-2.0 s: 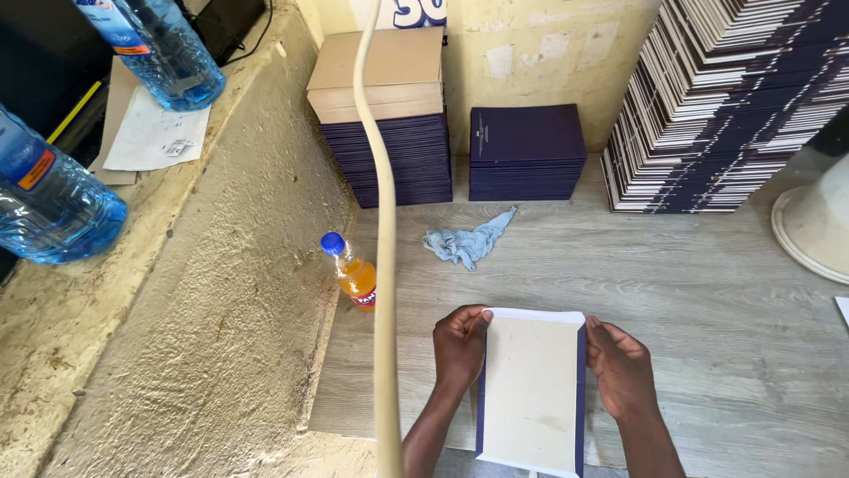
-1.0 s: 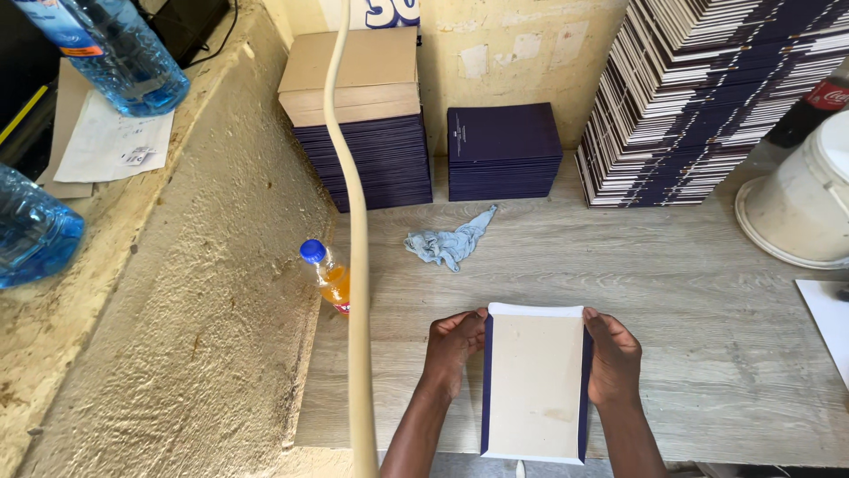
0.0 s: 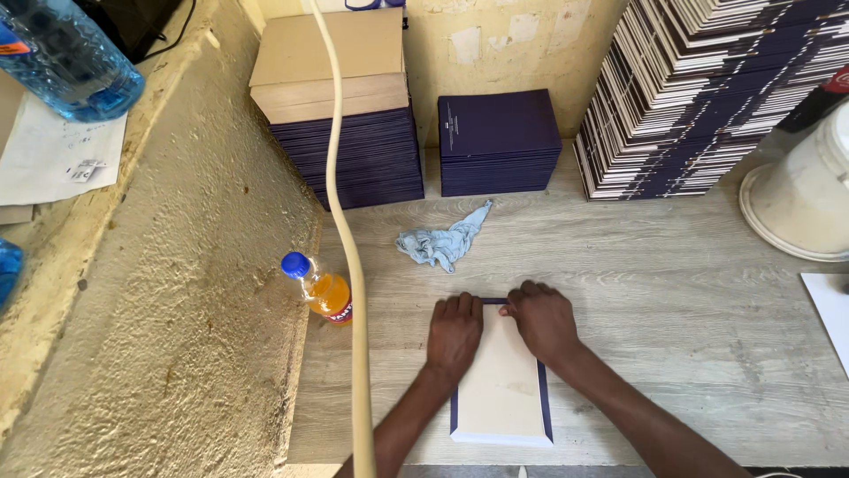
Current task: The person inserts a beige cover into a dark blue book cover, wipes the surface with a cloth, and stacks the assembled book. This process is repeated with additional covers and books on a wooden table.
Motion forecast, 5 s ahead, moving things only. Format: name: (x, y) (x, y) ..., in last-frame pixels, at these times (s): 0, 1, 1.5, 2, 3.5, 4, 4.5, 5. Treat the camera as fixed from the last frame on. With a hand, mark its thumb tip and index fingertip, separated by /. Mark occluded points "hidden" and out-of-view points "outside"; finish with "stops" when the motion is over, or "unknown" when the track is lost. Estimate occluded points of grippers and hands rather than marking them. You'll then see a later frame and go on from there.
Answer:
beige board with dark blue cover: (501, 372) (498, 371) (500, 366) (542, 473) (515, 412) (504, 407) (519, 401) (524, 392)
light blue cloth: (443, 242) (511, 269) (433, 242) stops
left hand: (469, 318)/(474, 316) (477, 333)/(475, 312) (524, 418)/(519, 424) unknown
right hand: (509, 319)/(515, 311) (537, 307)/(532, 315) (466, 332)/(429, 329) (527, 416)/(560, 424) (546, 350)/(546, 336) (557, 344)/(546, 339) (567, 337)/(561, 333) (581, 331)/(574, 326)

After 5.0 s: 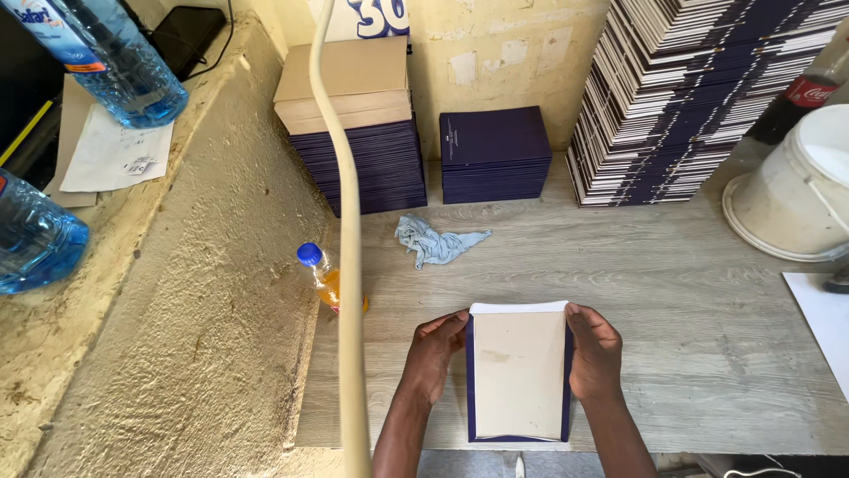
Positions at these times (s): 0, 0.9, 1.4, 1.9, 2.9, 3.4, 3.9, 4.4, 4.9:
beige board with dark blue cover: (519, 372) (486, 375) (486, 377) (485, 380) (484, 382) (516, 344) (491, 132) stops
beige board with dark blue cover: hidden (704, 347) (704, 347) (704, 347) (704, 347) (704, 347) (704, 347) (728, 360) (737, 364)
light blue cloth: (435, 242) (435, 242) (427, 242) (461, 283) (512, 276) stops
left hand: (469, 321)/(478, 325) (462, 343)/(467, 313) (471, 342)/(470, 316) (467, 344)/(464, 322) (465, 343)/(459, 318) (425, 350)/(428, 326) (441, 347)/(436, 339) (719, 441)/(716, 434) (718, 438)/(713, 438)
right hand: (572, 317)/(566, 314) (492, 347)/(499, 334) (457, 278)/(440, 271) (494, 317)/(492, 329) (559, 423)/(522, 391) (563, 342)/(542, 334) (464, 198)/(474, 159) (781, 403)/(807, 414) (799, 424)/(841, 380)

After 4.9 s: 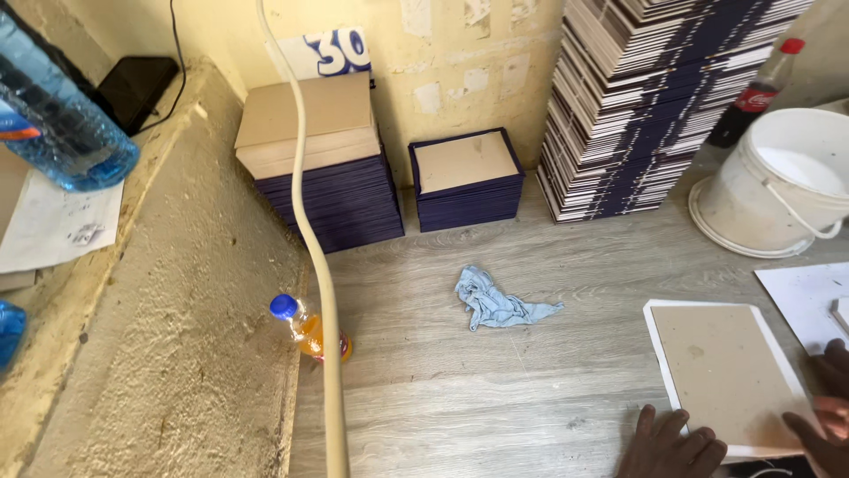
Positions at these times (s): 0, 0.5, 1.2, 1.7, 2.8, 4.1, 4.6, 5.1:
beige board with dark blue cover: (727, 376) (666, 422) (492, 385) (482, 384) (478, 385) (475, 426) (500, 444) (485, 379)
light blue cloth: (497, 303) (497, 303) (497, 303) (497, 303) (464, 302) (394, 285) stops
left hand: (717, 453)/(712, 452) (515, 378)/(526, 371) (447, 362)/(432, 345) (465, 372)/(467, 357) (469, 374)/(461, 345) unknown
right hand: (789, 422)/(822, 374) (733, 433)/(731, 421) (509, 347)/(529, 345) (476, 371)/(470, 360) (482, 338)/(493, 345) (537, 390)/(528, 403) (526, 396)/(536, 397) (513, 342)/(517, 339)

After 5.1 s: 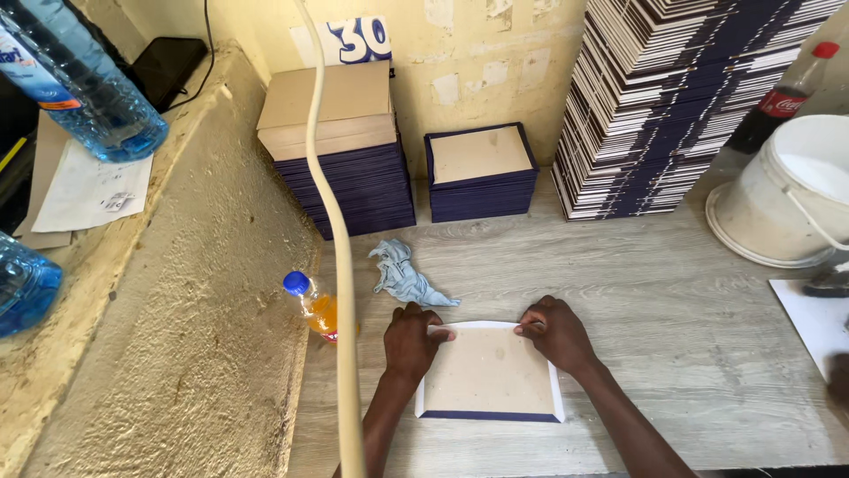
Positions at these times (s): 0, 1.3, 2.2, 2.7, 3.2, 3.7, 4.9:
beige board with dark blue cover: (488, 372) (489, 379) (487, 377) (489, 378) (491, 379) (493, 426) (490, 417)
light blue cloth: (406, 278) (406, 278) (487, 291) (467, 306) (422, 283) stops
left hand: (448, 341)/(441, 333) (472, 364)/(467, 333) (475, 363)/(469, 329) (473, 363)/(468, 344) (482, 374)/(475, 390) outside/(493, 451) (433, 374)/(436, 370)
right hand: (518, 338)/(523, 336) (474, 318)/(456, 303) (495, 337)/(500, 343) (483, 356)/(490, 362) (436, 321)/(431, 328) (516, 368)/(497, 368) (534, 362)/(526, 366)

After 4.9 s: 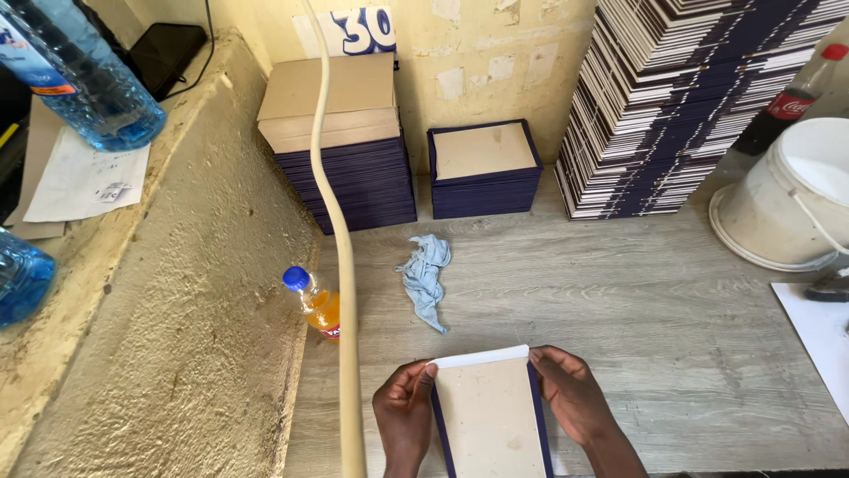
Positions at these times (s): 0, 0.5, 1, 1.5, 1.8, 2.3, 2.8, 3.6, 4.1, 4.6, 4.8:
beige board with dark blue cover: (490, 418) (499, 420) (509, 423) (500, 407) (501, 414) (491, 421) (489, 419) (507, 436) (512, 424) (503, 422) (491, 419)
light blue cloth: (426, 278) (426, 278) (426, 278) (426, 278) (426, 278) (436, 288) (502, 309) (428, 257) stops
left hand: (433, 375)/(436, 371) (441, 375)/(435, 361) (449, 379)/(454, 373) (445, 348)/(449, 345) (459, 379)/(463, 341) (471, 384)/(467, 358) (469, 382)/(466, 358) outside (479, 422)/(464, 396) (452, 374)/(454, 373) (448, 367)/(449, 362)
right hand: (535, 363)/(527, 367) (545, 360)/(540, 361) (559, 361)/(554, 368) (502, 351)/(510, 335) (493, 367)/(501, 348) (444, 338)/(452, 345) (535, 362)/(529, 368) (488, 401)/(508, 375) (520, 356)/(516, 382) (530, 357)/(529, 347) (542, 361)/(527, 364)

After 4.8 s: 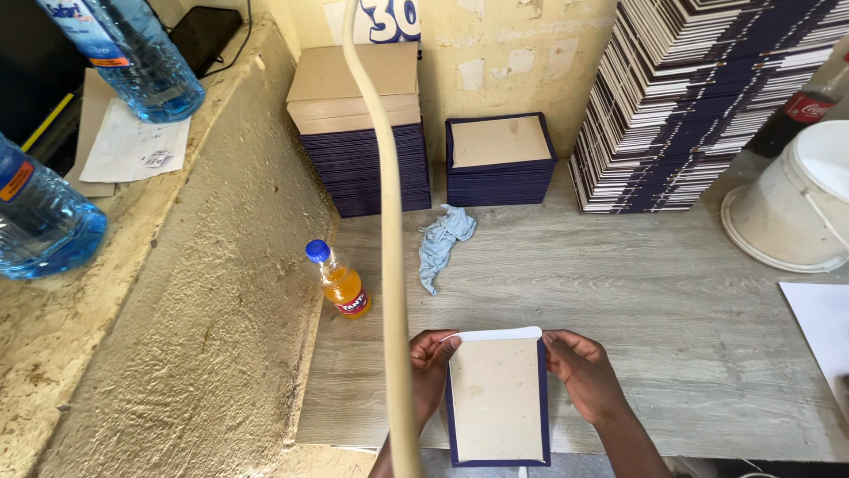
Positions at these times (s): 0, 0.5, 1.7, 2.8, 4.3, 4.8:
beige board with dark blue cover: (496, 397) (508, 394) (472, 385) (479, 389) (540, 389) (533, 218)
light blue cloth: (443, 242) (443, 242) (443, 242) (493, 278) (539, 293) (539, 293)
left hand: (457, 346)/(458, 342) (454, 349)/(456, 341) (443, 326)/(449, 319) (455, 358)/(467, 334) (450, 352)/(465, 350) (490, 165)/(454, 147)
right hand: (548, 344)/(533, 348) (550, 340)/(547, 339) (487, 341)/(500, 332) (499, 336)/(494, 345) (580, 425)/(578, 420) (579, 260)/(563, 240)

